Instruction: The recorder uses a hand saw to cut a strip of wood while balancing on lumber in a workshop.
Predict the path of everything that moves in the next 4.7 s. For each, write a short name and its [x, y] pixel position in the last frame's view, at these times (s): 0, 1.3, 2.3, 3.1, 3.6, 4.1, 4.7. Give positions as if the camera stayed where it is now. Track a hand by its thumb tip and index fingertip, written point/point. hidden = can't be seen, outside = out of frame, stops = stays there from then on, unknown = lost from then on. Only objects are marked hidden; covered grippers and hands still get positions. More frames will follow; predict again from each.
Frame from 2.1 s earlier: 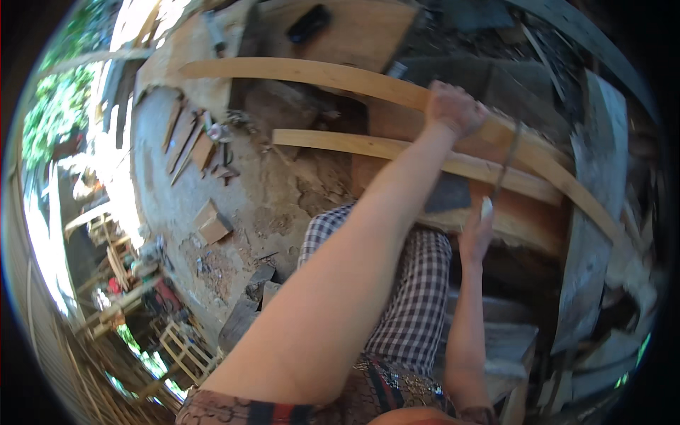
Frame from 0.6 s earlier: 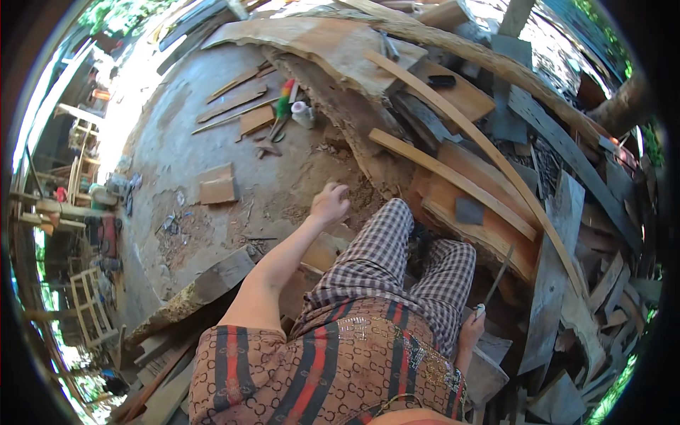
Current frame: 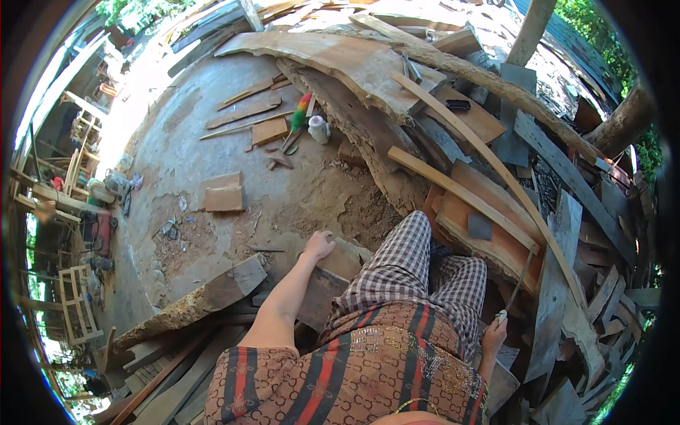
thin saw blade with white-wrapped handle: [515, 291] [518, 304] [494, 334] [512, 261] [506, 226] [512, 217] [515, 211]
left hand: [334, 244]/[330, 235] [334, 232]/[331, 223] [507, 203]/[514, 195] [515, 191]/[508, 191] stops
right hand: [499, 319]/[499, 316] [493, 330]/[495, 328] [474, 348]/[470, 347] [494, 278]/[493, 278] [493, 239]/[498, 238] [497, 235]/[500, 235] [497, 231]/[501, 231]

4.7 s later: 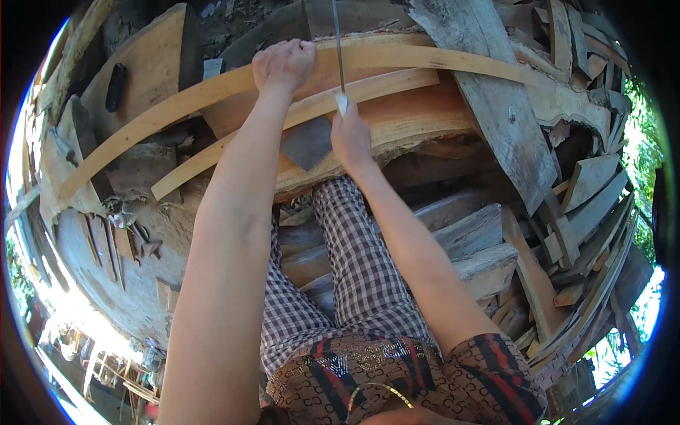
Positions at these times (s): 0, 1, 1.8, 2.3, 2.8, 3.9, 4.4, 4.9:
thin saw blade with white-wrapped handle: [340, 60] [345, 111] [342, 103] [343, 115] [349, 102] [342, 70] [340, 96] [344, 112]
right hand: [338, 125]/[346, 109] [340, 144]/[348, 132] [340, 147]/[346, 135] [339, 151]/[347, 138] [344, 143]/[350, 127] [342, 132]/[350, 119] [339, 141]/[346, 128] [339, 152]/[346, 138]

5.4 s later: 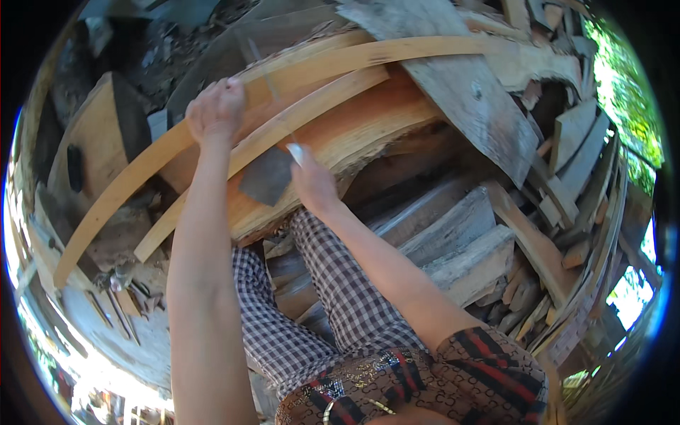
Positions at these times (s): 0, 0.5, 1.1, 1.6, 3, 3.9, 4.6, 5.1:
thin saw blade with white-wrapped handle: [278, 108] [269, 82] [283, 119] [290, 134] [271, 77] [274, 78] [285, 98] [277, 76]
right hand: [295, 164]/[297, 147] [287, 153]/[291, 141] [291, 169]/[296, 154] [298, 173]/[300, 156] [286, 144]/[289, 125] [289, 146]/[291, 133] [293, 153]/[296, 139] [286, 144]/[289, 128]

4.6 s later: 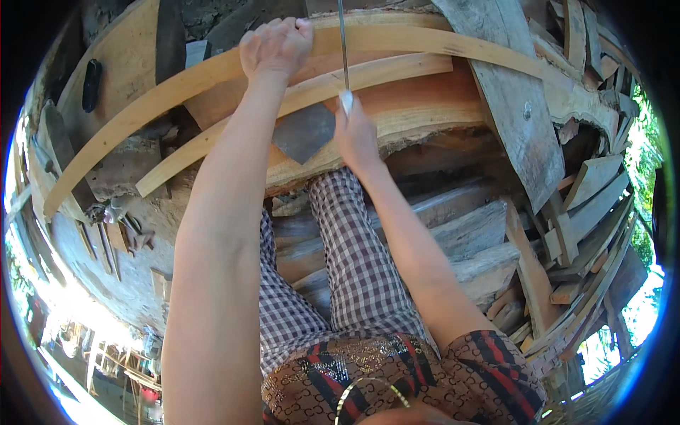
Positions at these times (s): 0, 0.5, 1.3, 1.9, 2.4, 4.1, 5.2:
thin saw blade with white-wrapped handle: [345, 57] [343, 33] [341, 39] [349, 102] [342, 92] [323, 95] [358, 92]
right hand: [338, 115]/[344, 102] [335, 104]/[340, 89] [333, 109]/[336, 94] [341, 141]/[345, 128] [334, 144]/[341, 127] [322, 136]/[328, 123] [342, 132]/[340, 126]

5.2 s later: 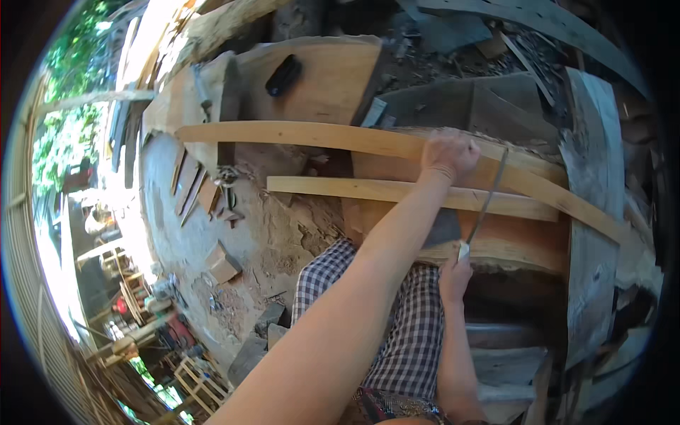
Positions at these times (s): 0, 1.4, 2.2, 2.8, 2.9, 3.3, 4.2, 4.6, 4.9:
thin saw blade with white-wrapped handle: [482, 212] [481, 214] [477, 216] [487, 158] [473, 197] [483, 189] [474, 210] [473, 205] [494, 178]
right hand: [457, 239]/[457, 233] [458, 242]/[455, 240] [454, 242]/[450, 241] [455, 224]/[460, 216] [453, 236]/[459, 228] [457, 228]/[460, 225] [459, 234]/[461, 230] [460, 230]/[457, 230] [466, 218]/[463, 218]

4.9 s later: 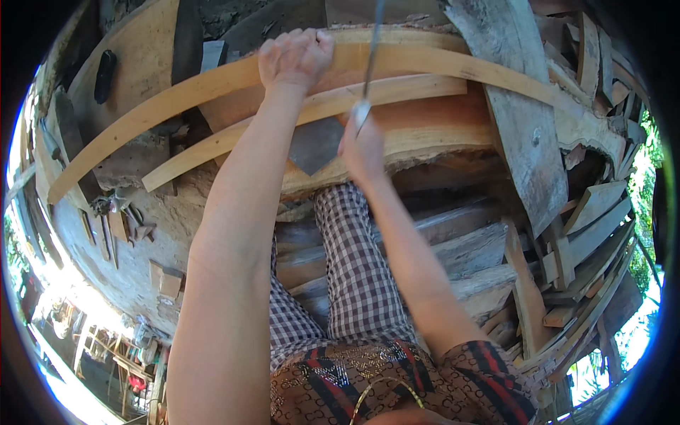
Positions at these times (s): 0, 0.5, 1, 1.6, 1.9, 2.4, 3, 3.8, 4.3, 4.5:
thin saw blade with white-wrapped handle: [370, 66] [355, 105] [375, 86] [380, 68] [382, 69] [391, 55] [356, 103] [358, 106] [365, 107] [429, 65]
right hand: [351, 121]/[350, 122] [349, 136]/[345, 139] [361, 129]/[359, 130] [356, 115]/[351, 121] [355, 116]/[353, 117] [358, 106]/[356, 110] [354, 137]/[353, 135] [358, 138]/[358, 134] [361, 141]/[363, 136] [391, 104]/[385, 106]

